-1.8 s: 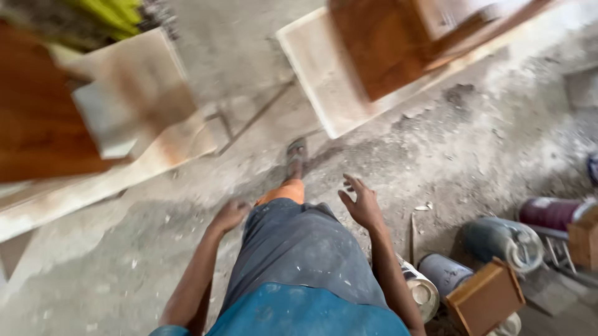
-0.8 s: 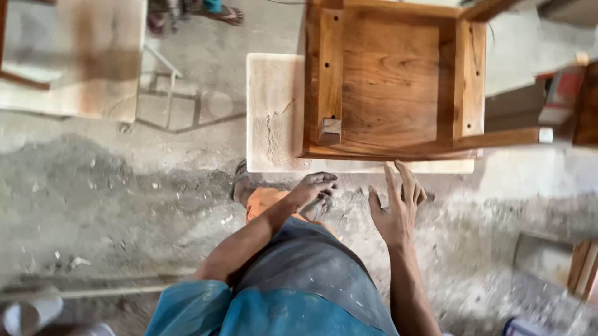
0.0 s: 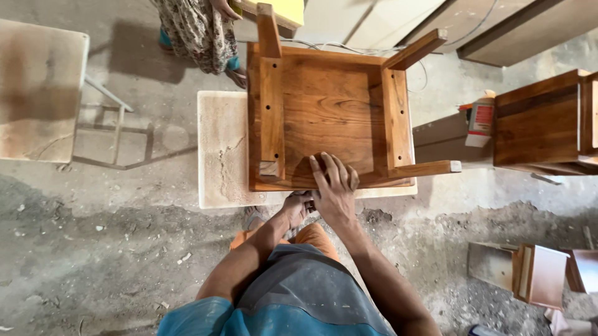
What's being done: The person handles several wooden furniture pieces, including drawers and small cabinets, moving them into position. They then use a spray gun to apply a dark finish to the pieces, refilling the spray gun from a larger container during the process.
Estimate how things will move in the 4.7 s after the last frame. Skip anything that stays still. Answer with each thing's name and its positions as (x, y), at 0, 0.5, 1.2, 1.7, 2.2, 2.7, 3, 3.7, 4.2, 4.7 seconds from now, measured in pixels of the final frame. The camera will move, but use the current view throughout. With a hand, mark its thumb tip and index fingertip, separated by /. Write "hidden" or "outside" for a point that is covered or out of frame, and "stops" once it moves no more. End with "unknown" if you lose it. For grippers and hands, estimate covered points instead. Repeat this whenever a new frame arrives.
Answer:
wooden bedside cabinet with swirled grain: (327, 117) (331, 118) (315, 112) (304, 113) (325, 102) (296, 95) (282, 97) (289, 172) (282, 131) (313, 87)
left hand: (314, 191)/(319, 185) (297, 163)/(306, 152) (292, 175)/(311, 162) (290, 173)/(310, 171) (290, 173)/(314, 175) (277, 163)/(303, 171) (281, 165)/(307, 174) (203, 216)/(225, 200) outside/(187, 271) (305, 232)/(311, 192)
right hand: (316, 188)/(315, 158) (315, 176)/(306, 148) (320, 176)/(304, 152) (332, 155)/(318, 141) (351, 152)/(338, 133) (272, 108)/(273, 93) (302, 107)/(295, 115) (507, 123)/(493, 118) (547, 141)/(546, 130) outside

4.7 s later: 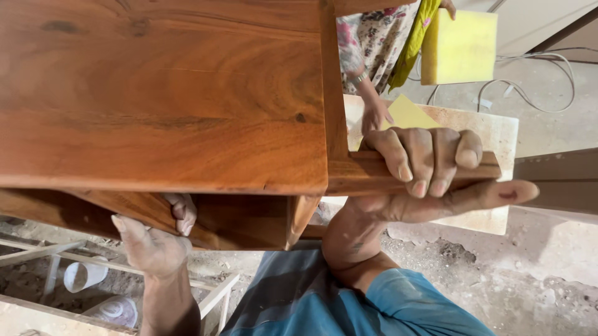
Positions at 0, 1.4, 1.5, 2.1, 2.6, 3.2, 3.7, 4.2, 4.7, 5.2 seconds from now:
wooden bedside cabinet with swirled grain: (168, 117) (318, 74) (326, 78) (333, 107) (332, 104) (385, 118) (401, 88) stops
left hand: (110, 220)/(163, 196) (583, 118)/(538, 100) (577, 132)/(536, 115) (486, 167)/(474, 159) (483, 176)/(473, 166) (521, 179)/(509, 159) (409, 301)/(391, 299) (529, 330)/(507, 316) outside outside
right hand: (535, 202)/(471, 169) (423, 116)/(399, 110) (433, 120)/(409, 114) (456, 130)/(436, 124) (484, 192)/(463, 185) (499, 277)/(494, 272) (552, 331)/(546, 325) outside outside outside

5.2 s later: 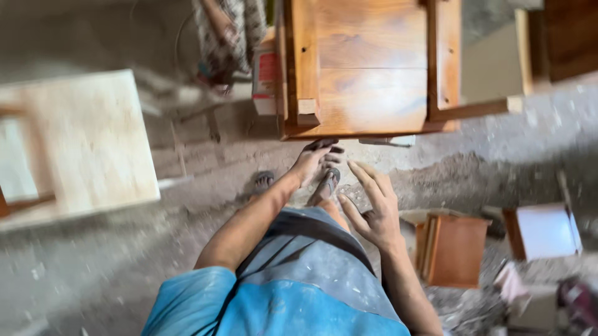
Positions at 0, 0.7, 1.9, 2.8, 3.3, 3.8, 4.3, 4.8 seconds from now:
wooden bedside cabinet with dark stripe: (369, 65) (398, 57) (367, 36) (241, 108) (204, 107) (219, 95) (209, 88) (242, 32)
left hand: (329, 148)/(337, 146) (346, 142)/(354, 145) (351, 132)/(356, 134) (349, 169)/(332, 169) (374, 171)/(363, 170) (410, 179)/(407, 169) (389, 161)/(387, 135) (371, 80)/(386, 86)
right hand: (342, 197)/(353, 164) (285, 121)/(279, 89) (415, 60)/(420, 64) outside outside/(590, 40) (494, 141)/(491, 113) (405, 159)/(415, 147) (414, 98)/(419, 96)

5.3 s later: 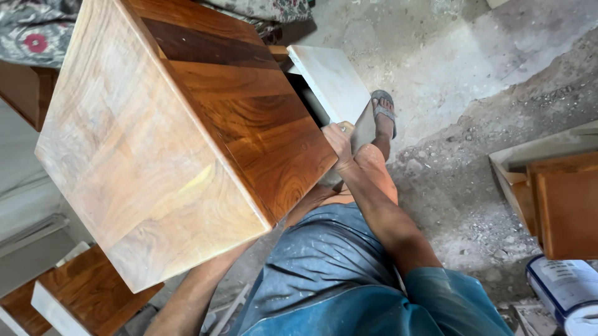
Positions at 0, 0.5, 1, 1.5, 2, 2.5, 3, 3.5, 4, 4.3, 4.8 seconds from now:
wooden bedside cabinet with dark stripe: (182, 135) (194, 151) (175, 164) (176, 199) (187, 229) (195, 225) (180, 225) (185, 218) (181, 219) (188, 212) (223, 208)
left hand: (253, 199)/(251, 178) (248, 216)/(248, 195) (250, 220)/(250, 203) (278, 203)/(276, 189) (300, 177)/(298, 167) (269, 191)/(256, 175) (253, 198)/(241, 181) (265, 190)/(253, 180) (260, 198)/(251, 186) (265, 194)/(255, 183) (232, 260)/(221, 249)
right hand: (314, 144)/(315, 133) (310, 134)/(357, 120) (298, 168)/(339, 152) (317, 175)/(346, 152) (306, 187)/(289, 173) (313, 181)/(296, 176) (298, 185)/(290, 175) (300, 188)/(293, 176) (297, 186)/(294, 180) (299, 186)/(293, 172) (347, 194)/(343, 173)

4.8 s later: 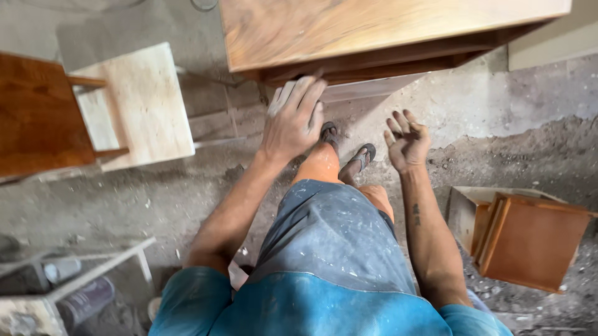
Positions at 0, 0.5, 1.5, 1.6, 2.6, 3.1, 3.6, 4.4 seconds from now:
wooden bedside cabinet with dark stripe: (388, 37) (388, 37) (388, 37) (388, 37) outside outside (406, 48) outside
left hand: (317, 106)/(320, 82) (265, 199)/(264, 199) (269, 166)/(269, 161) (278, 125)/(274, 115) outside outside (295, 38)/(291, 28) (312, 185)/(306, 186)
right hand: (412, 123)/(404, 110) (401, 133)/(395, 120) (363, 187)/(366, 169) (350, 179)/(361, 156) (337, 89)/(339, 76) (331, 88)/(334, 76) (354, 125)/(357, 113) (422, 203)/(435, 194)

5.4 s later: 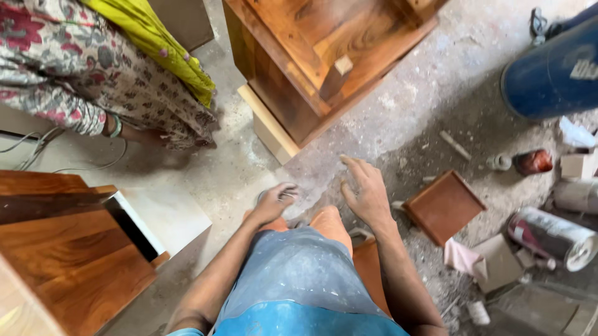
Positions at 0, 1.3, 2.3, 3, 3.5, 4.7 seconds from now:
wooden bedside cabinet with knotted side: (327, 54) (335, 7) (346, 9) outside (361, 25) (344, 13)
left hand: (293, 200)/(295, 188) (335, 88)/(330, 87) (361, 63)/(363, 64) outside (480, 37)/(460, 33) (475, 29)/(463, 26)
right hand: (344, 182)/(343, 157) (322, 82)/(306, 51) outside outside (412, 77)/(404, 52) (400, 118)/(380, 107)

